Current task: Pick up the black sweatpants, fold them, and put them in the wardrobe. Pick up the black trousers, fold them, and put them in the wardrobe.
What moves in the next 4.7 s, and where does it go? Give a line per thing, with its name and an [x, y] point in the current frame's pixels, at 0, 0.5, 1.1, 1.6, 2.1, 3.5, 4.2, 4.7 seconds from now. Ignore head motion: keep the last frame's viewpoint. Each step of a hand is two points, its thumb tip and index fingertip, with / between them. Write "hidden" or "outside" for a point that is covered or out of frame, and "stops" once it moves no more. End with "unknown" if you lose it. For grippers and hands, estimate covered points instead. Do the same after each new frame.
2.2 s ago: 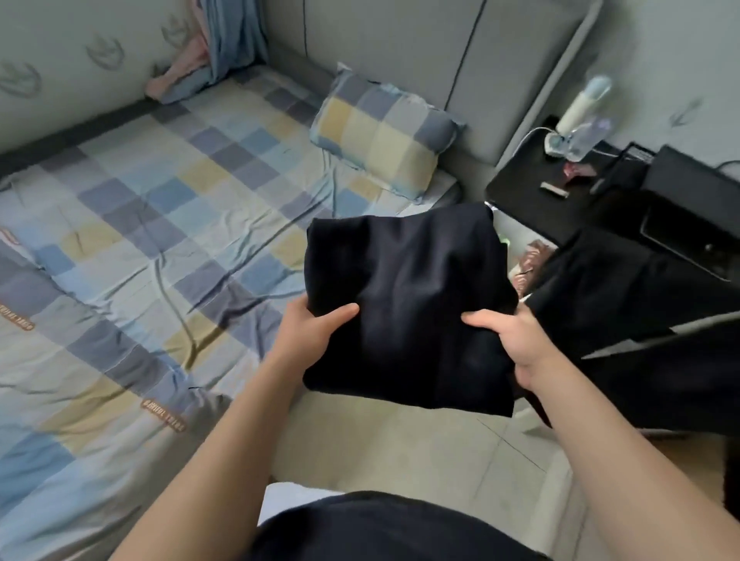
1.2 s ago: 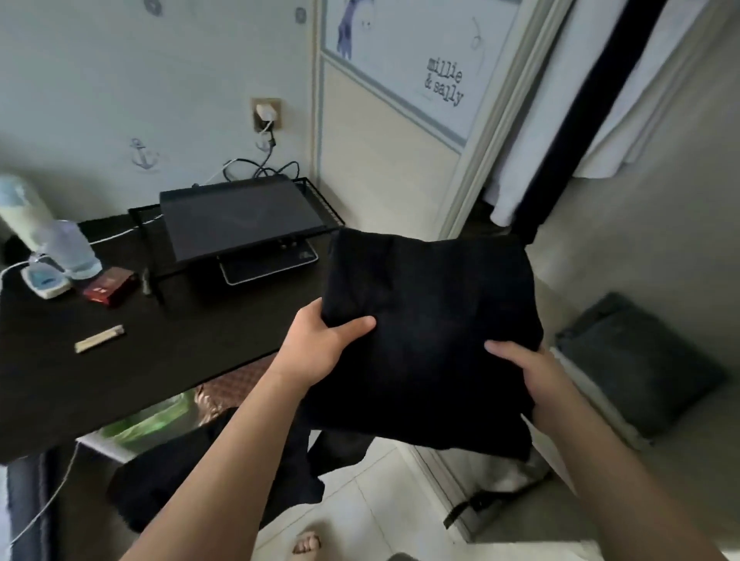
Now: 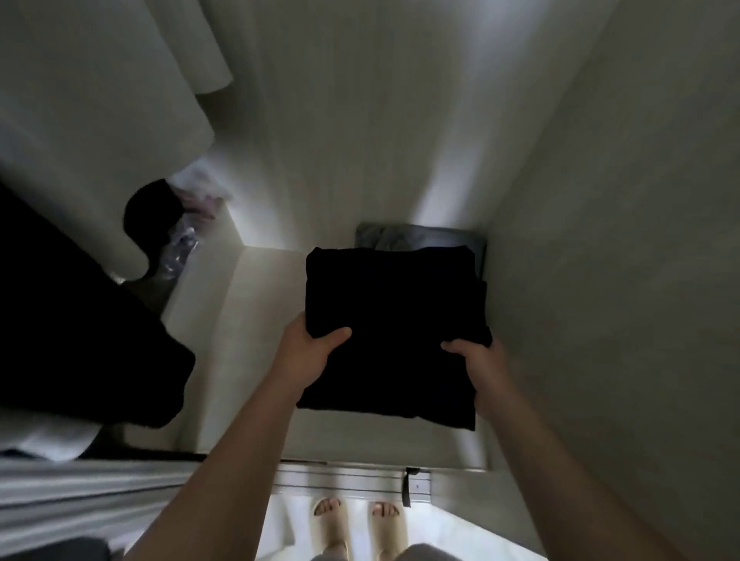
black sweatpants: [395, 333] [421, 277] [414, 288] [413, 292] [413, 292] [413, 292] hidden hidden
left hand: [352, 327]/[336, 308] [399, 262]/[388, 229] [404, 279]/[398, 252] [388, 346]/[382, 315] [347, 422]/[327, 387] outside unknown
right hand: [441, 348]/[451, 324] [445, 275]/[468, 240] [425, 286]/[437, 260] [413, 351]/[426, 319] [372, 418]/[375, 375] outside unknown

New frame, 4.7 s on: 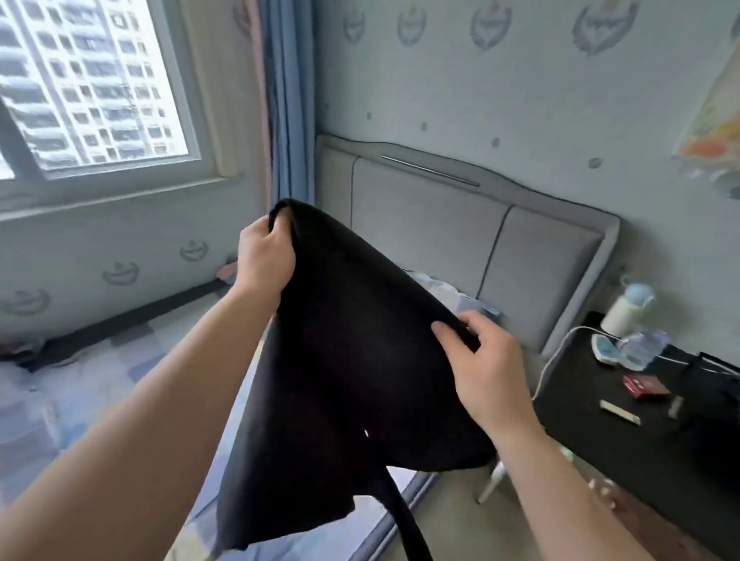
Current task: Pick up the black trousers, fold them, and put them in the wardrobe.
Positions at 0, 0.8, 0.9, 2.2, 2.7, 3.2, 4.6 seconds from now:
black trousers with back pocket: [347, 376] [213, 436] [228, 433] [183, 427] [166, 444] [132, 450] [163, 463]
left hand: [283, 210]/[290, 233] [236, 447]/[174, 467] [245, 461]/[232, 470] [145, 375]/[157, 369] [38, 418]/[58, 396] outside [72, 403]/[86, 407]
right hand: [437, 322]/[435, 334] [223, 359]/[209, 347] [228, 342]/[216, 333] [187, 408]/[174, 371] [166, 413]/[160, 412] [157, 391]/[178, 387] [196, 475]/[188, 458]

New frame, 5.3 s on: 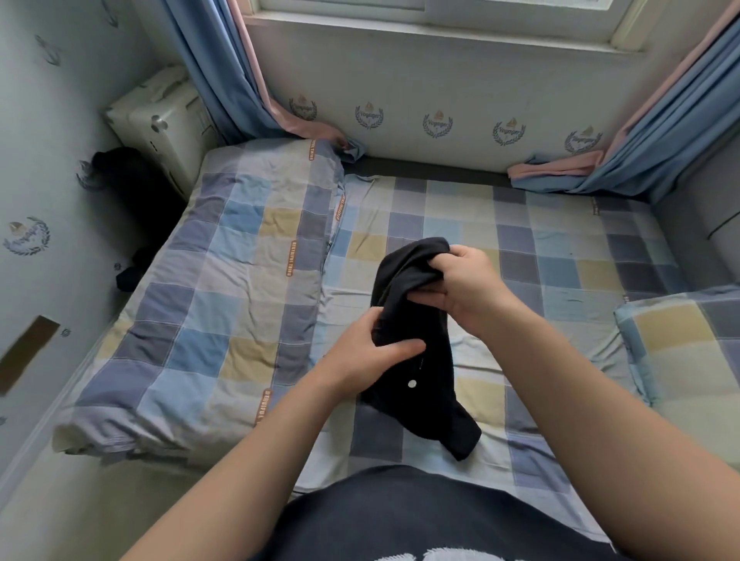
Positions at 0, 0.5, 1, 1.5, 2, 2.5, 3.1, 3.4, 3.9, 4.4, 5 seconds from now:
black trousers with back pocket: [419, 359] [375, 380] [395, 380] [394, 366] [400, 395] [391, 389] [398, 393] [390, 392] [391, 359] [398, 168] outside
left hand: [423, 341]/[408, 323] [378, 293]/[383, 310] [403, 345]/[383, 284] [333, 359]/[344, 353] [394, 330]/[393, 334] [295, 370]/[308, 358] [249, 399]/[254, 387] [272, 380]/[278, 374] [272, 315]/[271, 314] outside outside
right hand: [428, 265]/[413, 261] [387, 367]/[388, 327] [415, 275]/[412, 286] [481, 284]/[472, 286] [418, 348]/[424, 294] [478, 350]/[464, 348] [550, 391]/[537, 370] [511, 385]/[504, 378] [534, 324]/[531, 329] outside outside

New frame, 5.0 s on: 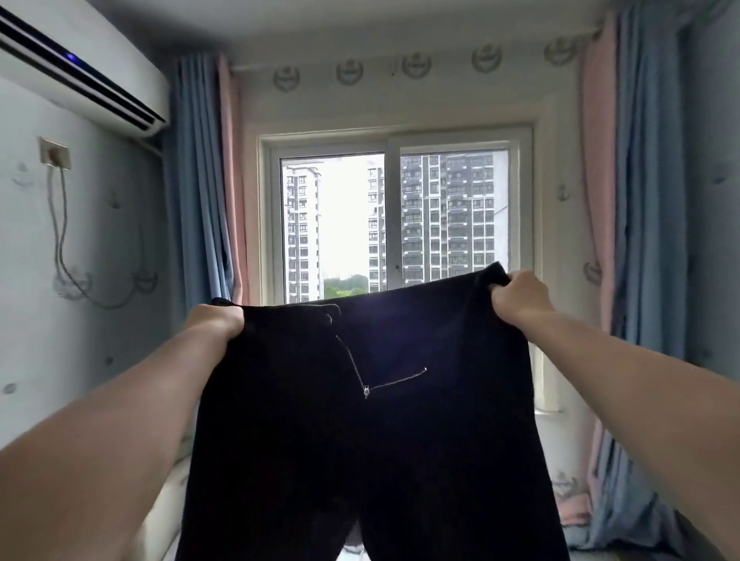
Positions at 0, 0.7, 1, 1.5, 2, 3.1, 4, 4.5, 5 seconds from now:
black trousers with back pocket: [370, 434] [380, 392] [392, 388] [381, 399] [369, 402] outside outside outside outside
left hand: [238, 308]/[226, 322] [338, 241]/[340, 250] [386, 285]/[379, 272] [336, 316]/[336, 300] [276, 301]/[275, 287] outside outside outside outside
right hand: [494, 287]/[496, 291] [414, 250]/[405, 262] [384, 249]/[380, 262] [412, 288]/[424, 274] [382, 315]/[392, 312] unknown

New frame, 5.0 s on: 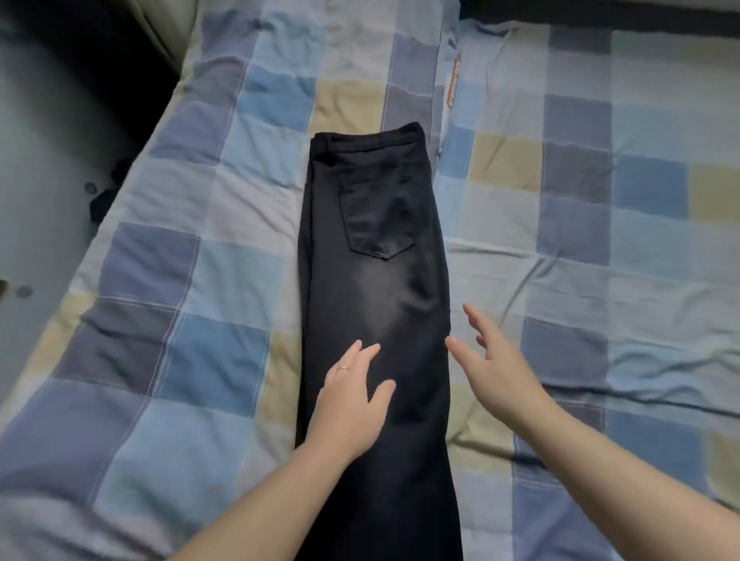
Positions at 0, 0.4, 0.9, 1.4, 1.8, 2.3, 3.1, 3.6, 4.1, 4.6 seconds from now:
black trousers with back pocket: [376, 341] [376, 341] [381, 389] [390, 416] [375, 510] outside outside outside [322, 558] [365, 444]
left hand: [388, 377]/[376, 338] outside outside outside outside unknown
right hand: [449, 334]/[462, 299] outside/[484, 517] outside outside outside unknown

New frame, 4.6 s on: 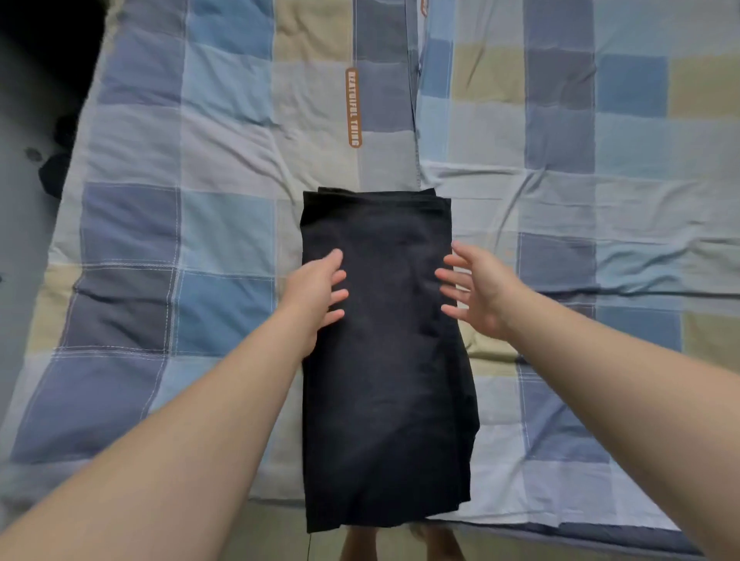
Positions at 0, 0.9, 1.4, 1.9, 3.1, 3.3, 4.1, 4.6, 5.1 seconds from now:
black trousers with back pocket: [387, 359] [386, 351] [401, 438] [401, 384] [406, 324] [410, 333] [428, 538] hidden hidden
left hand: [339, 251]/[342, 259] [349, 441]/[320, 435] outside [309, 406]/[323, 409] [372, 315]/[325, 306] [378, 327]/[350, 320] [362, 496]/[345, 477] outside unknown
right hand: [448, 247]/[437, 262] [439, 472]/[448, 463] outside [500, 398]/[489, 404] [453, 326]/[461, 310] [461, 339]/[474, 327] outside/[493, 550] unknown

